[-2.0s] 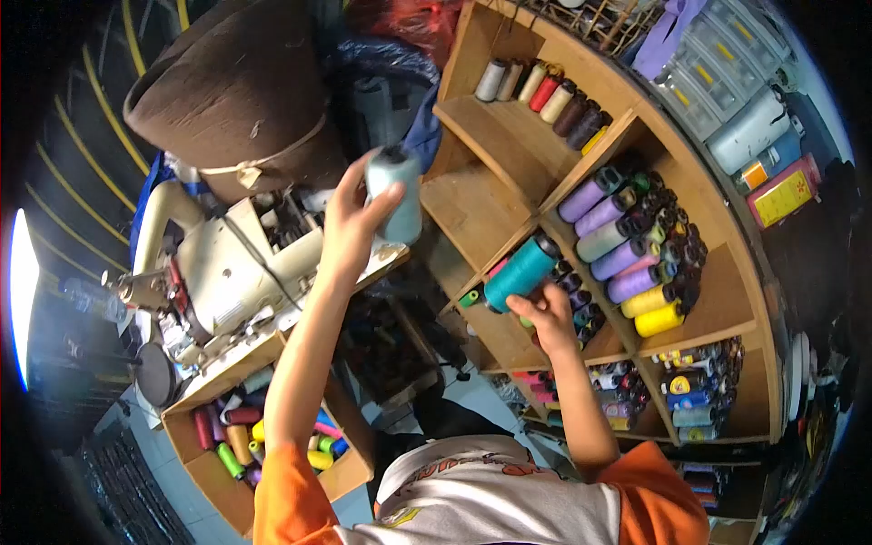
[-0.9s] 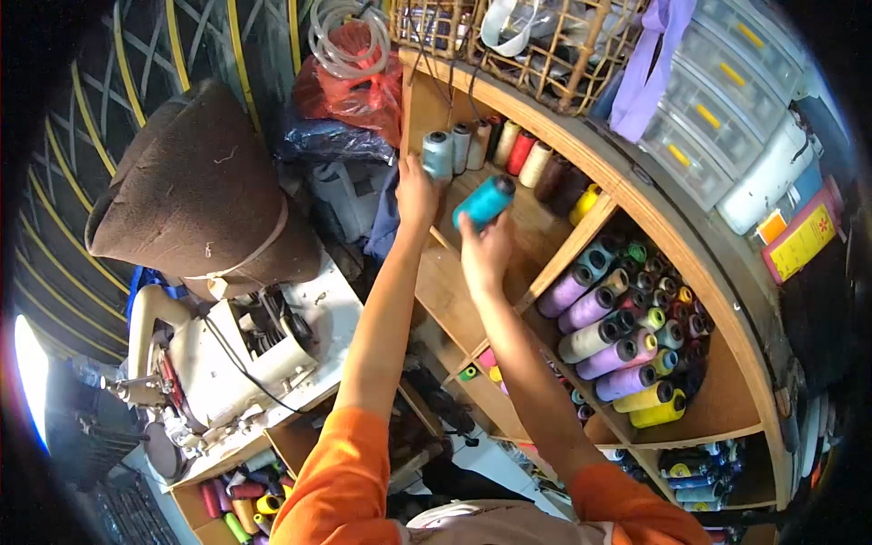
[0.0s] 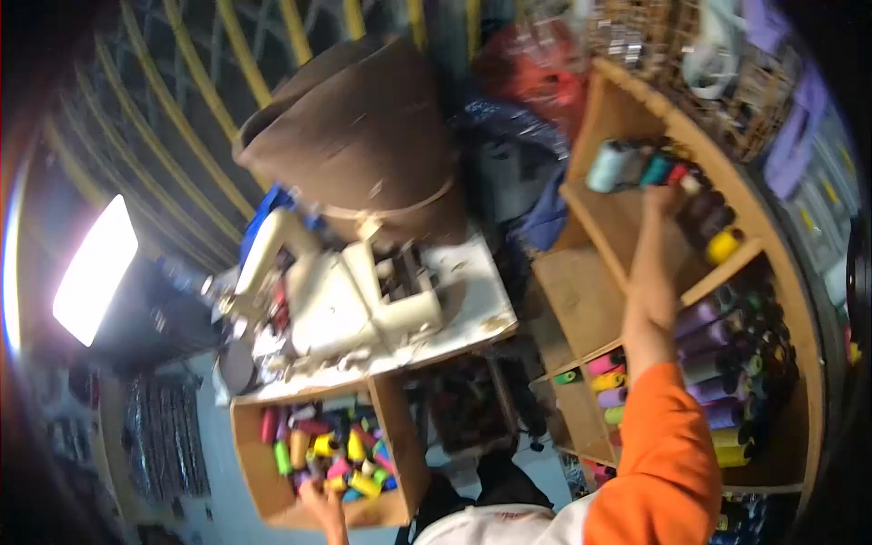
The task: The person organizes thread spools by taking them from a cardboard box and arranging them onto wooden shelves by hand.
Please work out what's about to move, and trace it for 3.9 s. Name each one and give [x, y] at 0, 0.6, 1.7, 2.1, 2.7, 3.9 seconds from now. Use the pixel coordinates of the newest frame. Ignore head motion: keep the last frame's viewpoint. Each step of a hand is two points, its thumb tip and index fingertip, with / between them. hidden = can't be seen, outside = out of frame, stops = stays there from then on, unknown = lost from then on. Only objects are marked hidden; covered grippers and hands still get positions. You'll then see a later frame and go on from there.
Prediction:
blue thread spool with green core: hidden [387, 454] [377, 441] [332, 457] [355, 478] [361, 475]
turquoise blue thread spool: hidden [352, 448] [373, 432] [304, 433] [334, 450] [330, 447]
pink thread spool: hidden [329, 471] [327, 470] [288, 468] [293, 455] [346, 456]
slim yellow thread spool: hidden hidden [352, 482] [314, 475] hidden hidden
left hand: [327, 487]/[319, 479] [353, 467]/[337, 458] [343, 480]/[330, 462] [297, 476]/[288, 459] [304, 465]/[292, 444] [340, 461]/[362, 437]
right hand: [660, 175]/[676, 173] [400, 446]/[400, 439] [373, 453]/[384, 421] [322, 460]/[319, 424] [346, 478]/[348, 442] [349, 481]/[358, 433]

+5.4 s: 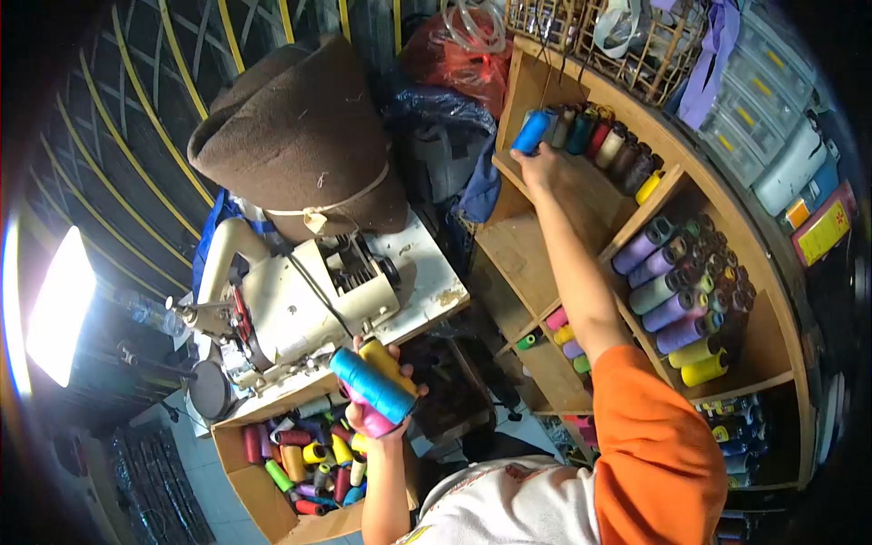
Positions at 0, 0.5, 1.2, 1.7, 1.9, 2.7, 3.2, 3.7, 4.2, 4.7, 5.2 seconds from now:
blue thread spool with green core: [531, 132] [514, 133] stops
turquoise blue thread spool: [372, 386] [383, 380] [542, 197] [571, 132] [570, 135] stops
pink thread spool: [373, 418] [375, 412] [444, 336] [413, 375] [409, 373] [449, 320] [430, 371] [461, 289] [604, 141] [593, 146] [593, 146]
slim yellow thread spool: [387, 365] [421, 345] [467, 316] [432, 355] [428, 353] [522, 221] [558, 135] stops
left hand: [352, 409]/[360, 341] [360, 418]/[359, 361] [443, 342]/[436, 286] [415, 378]/[399, 335] [411, 376]/[396, 331] [462, 322]/[437, 272] [430, 370]/[415, 332] [479, 296]/[432, 255] [418, 375]/[362, 348] [337, 463]/[330, 462] [313, 452]/[305, 442]
right hand: [510, 154]/[527, 151] [505, 149]/[524, 147] [544, 204]/[537, 211] [564, 141]/[575, 143] [563, 146]/[572, 145] [521, 230]/[516, 217] [549, 146]/[562, 146] [468, 316]/[469, 277] [588, 145]/[602, 147] [566, 144]/[568, 144] [354, 478]/[350, 466]

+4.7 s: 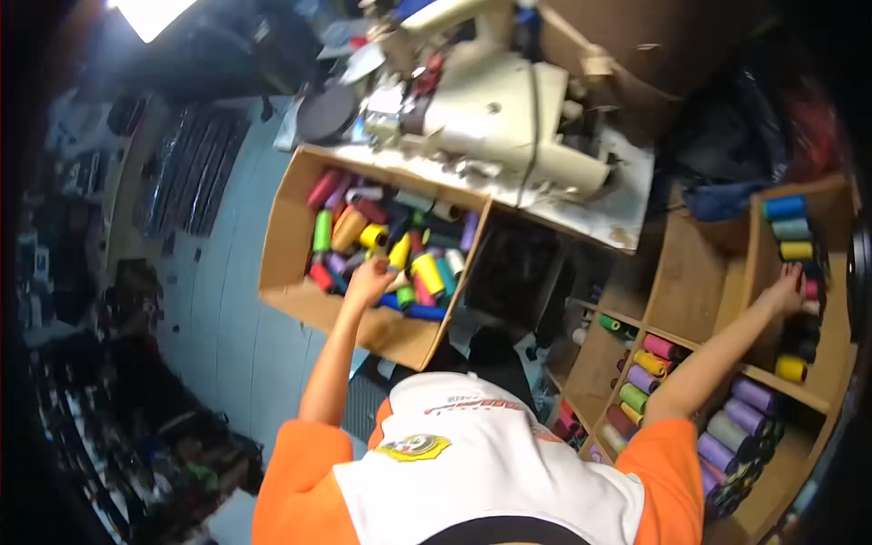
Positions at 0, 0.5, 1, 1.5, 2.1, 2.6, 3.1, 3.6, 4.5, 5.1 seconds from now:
large golden yellow thread spool: [373, 237] [370, 232] [303, 278] [335, 272] [466, 362] [468, 415] [517, 402] [563, 373] [483, 297] [543, 287]
lemon yellow thread spool: [428, 274] [428, 274] [425, 265] [427, 256] [630, 327] [672, 348] [606, 366] [626, 347] [797, 279] [806, 283]
left hand: [394, 272]/[387, 264] [376, 239]/[377, 224] [274, 285]/[289, 269] [319, 238]/[344, 207] [506, 346]/[511, 349] [487, 364]/[520, 388] [551, 385]/[563, 386] [609, 364]/[620, 328] [510, 248]/[503, 219] [560, 231]/[568, 222]
right hand: [800, 265]/[799, 265] [403, 304]/[409, 289] [416, 273]/[438, 266] [442, 284]/[437, 246] [615, 349]/[667, 352] [645, 368]/[714, 379] [665, 399]/[609, 365] [664, 390]/[632, 367] [807, 274]/[811, 290] [794, 271]/[797, 275]

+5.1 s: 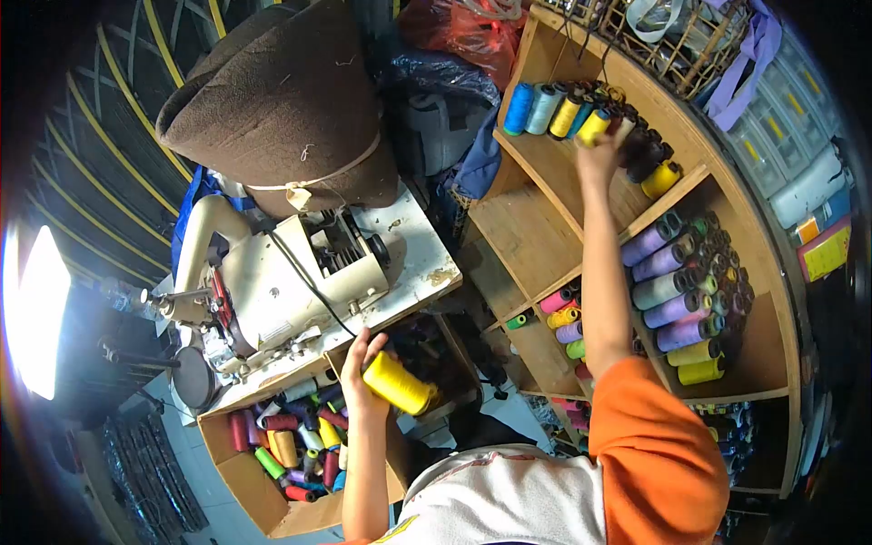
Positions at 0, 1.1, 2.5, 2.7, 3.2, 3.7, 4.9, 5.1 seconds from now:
large golden yellow thread spool: [398, 383] [572, 137] stops
cream thread spool: hidden hidden [333, 461] [317, 458] [494, 232] [558, 120] stops
large tan thread spool: [286, 448] [286, 448] [281, 445] [263, 458] [278, 450] [285, 471] [426, 365] [427, 367]
bright green thread spool: [270, 463] [270, 463] [270, 463] [260, 455] [266, 458] [265, 468] [439, 306] [529, 206]
left hand: [361, 346]/[368, 330] [300, 429]/[284, 417] [294, 451]/[272, 443] [278, 457]/[260, 464] [293, 455]/[273, 454] [296, 468]/[269, 464] [413, 391]/[402, 317] [418, 389]/[406, 311]
right hand: [571, 137]/[579, 133] [569, 118]/[588, 113] [348, 459]/[347, 450] [339, 467]/[340, 452] [486, 247]/[495, 240] [539, 133]/[563, 141] [462, 329]/[443, 309] [544, 214]/[519, 212]

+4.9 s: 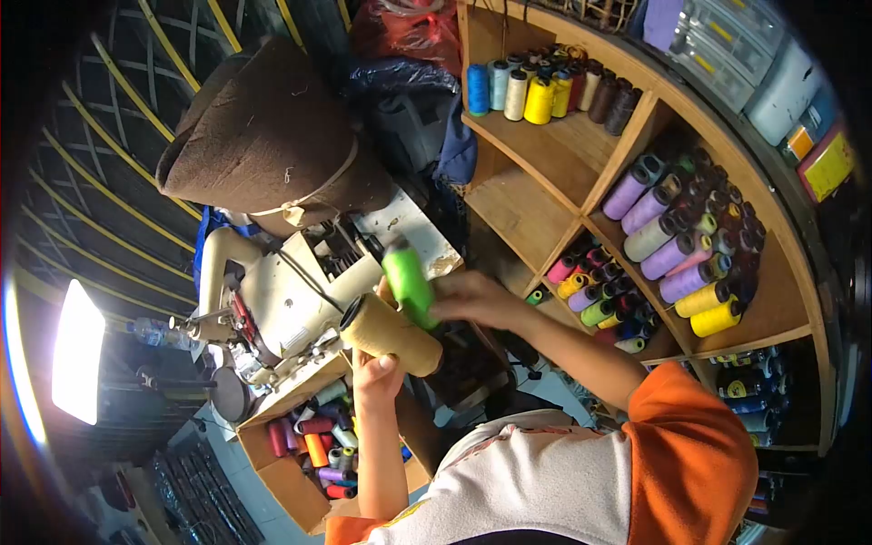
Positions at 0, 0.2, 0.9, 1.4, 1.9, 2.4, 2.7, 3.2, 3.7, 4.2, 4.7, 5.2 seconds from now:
large tan thread spool: [391, 337] [391, 338] [385, 385] [432, 349] [436, 317] [502, 247] [555, 145] [590, 103] stops
bright green thread spool: [409, 285] [478, 177] [500, 99] stops
left hand: [387, 363]/[378, 300] [390, 360]/[380, 294] [390, 402]/[372, 353] [442, 366]/[424, 319] [451, 337]/[427, 301] [494, 274]/[474, 231] [563, 175]/[540, 140] [583, 123]/[581, 119] [579, 141]/[577, 141] [309, 442]/[312, 446] [313, 426]/[289, 418] [318, 414]/[311, 407]
right hand: [435, 304]/[419, 288] [497, 182]/[477, 185] [492, 118]/[511, 112] [481, 140]/[500, 113] [474, 221]/[463, 206] [524, 246]/[525, 219] [557, 191]/[571, 154] [592, 295]/[597, 269] [575, 288]/[575, 280] [368, 408]/[363, 400] [372, 415]/[359, 401] [392, 416]/[370, 403]

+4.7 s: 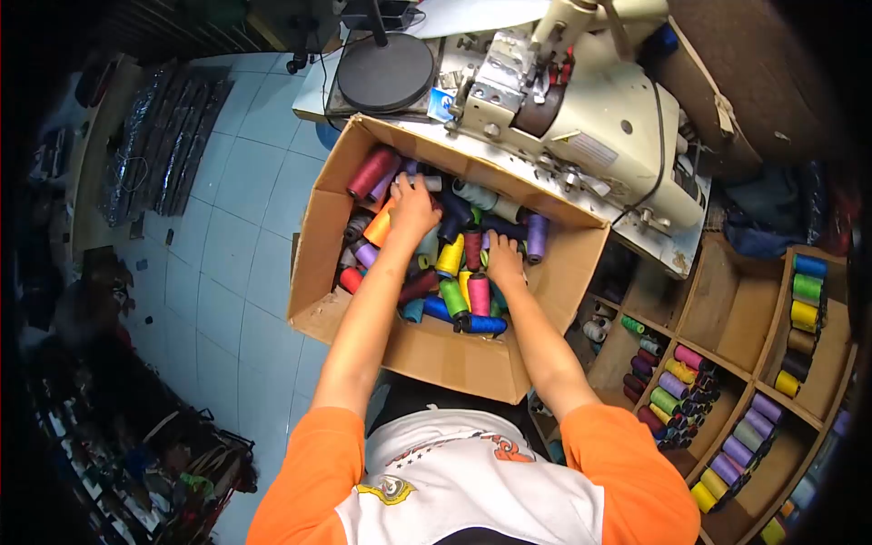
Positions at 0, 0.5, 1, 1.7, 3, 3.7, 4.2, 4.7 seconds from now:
maroon thread spool: [431, 212] [435, 220] [441, 229] [374, 307] [692, 352] [686, 318] [678, 296] [705, 284]
white thread spool: [426, 183] [411, 184] [407, 219] [401, 307] [685, 388] [677, 361] [673, 332] [704, 324]
large teal thread spool: [499, 296] [499, 296] [499, 296] [499, 296] [592, 295] [567, 280] [547, 265] [598, 261]
dark green thread spool: hidden hidden hidden hidden [797, 379] [805, 368] [794, 358] [810, 369]
left hand: [437, 211]/[420, 172] [438, 197]/[437, 181] [431, 246]/[429, 205] [369, 298]/[392, 264] [680, 373]/[693, 341] [674, 343]/[682, 310] [671, 321]/[672, 287] [705, 305]/[695, 282]
right hand: [486, 261]/[490, 236] [497, 281]/[493, 246] [488, 287]/[488, 281] [491, 277]/[499, 267] [791, 378]/[790, 363] [806, 348]/[801, 355] [782, 353]/[778, 365] [799, 322]/[799, 326]

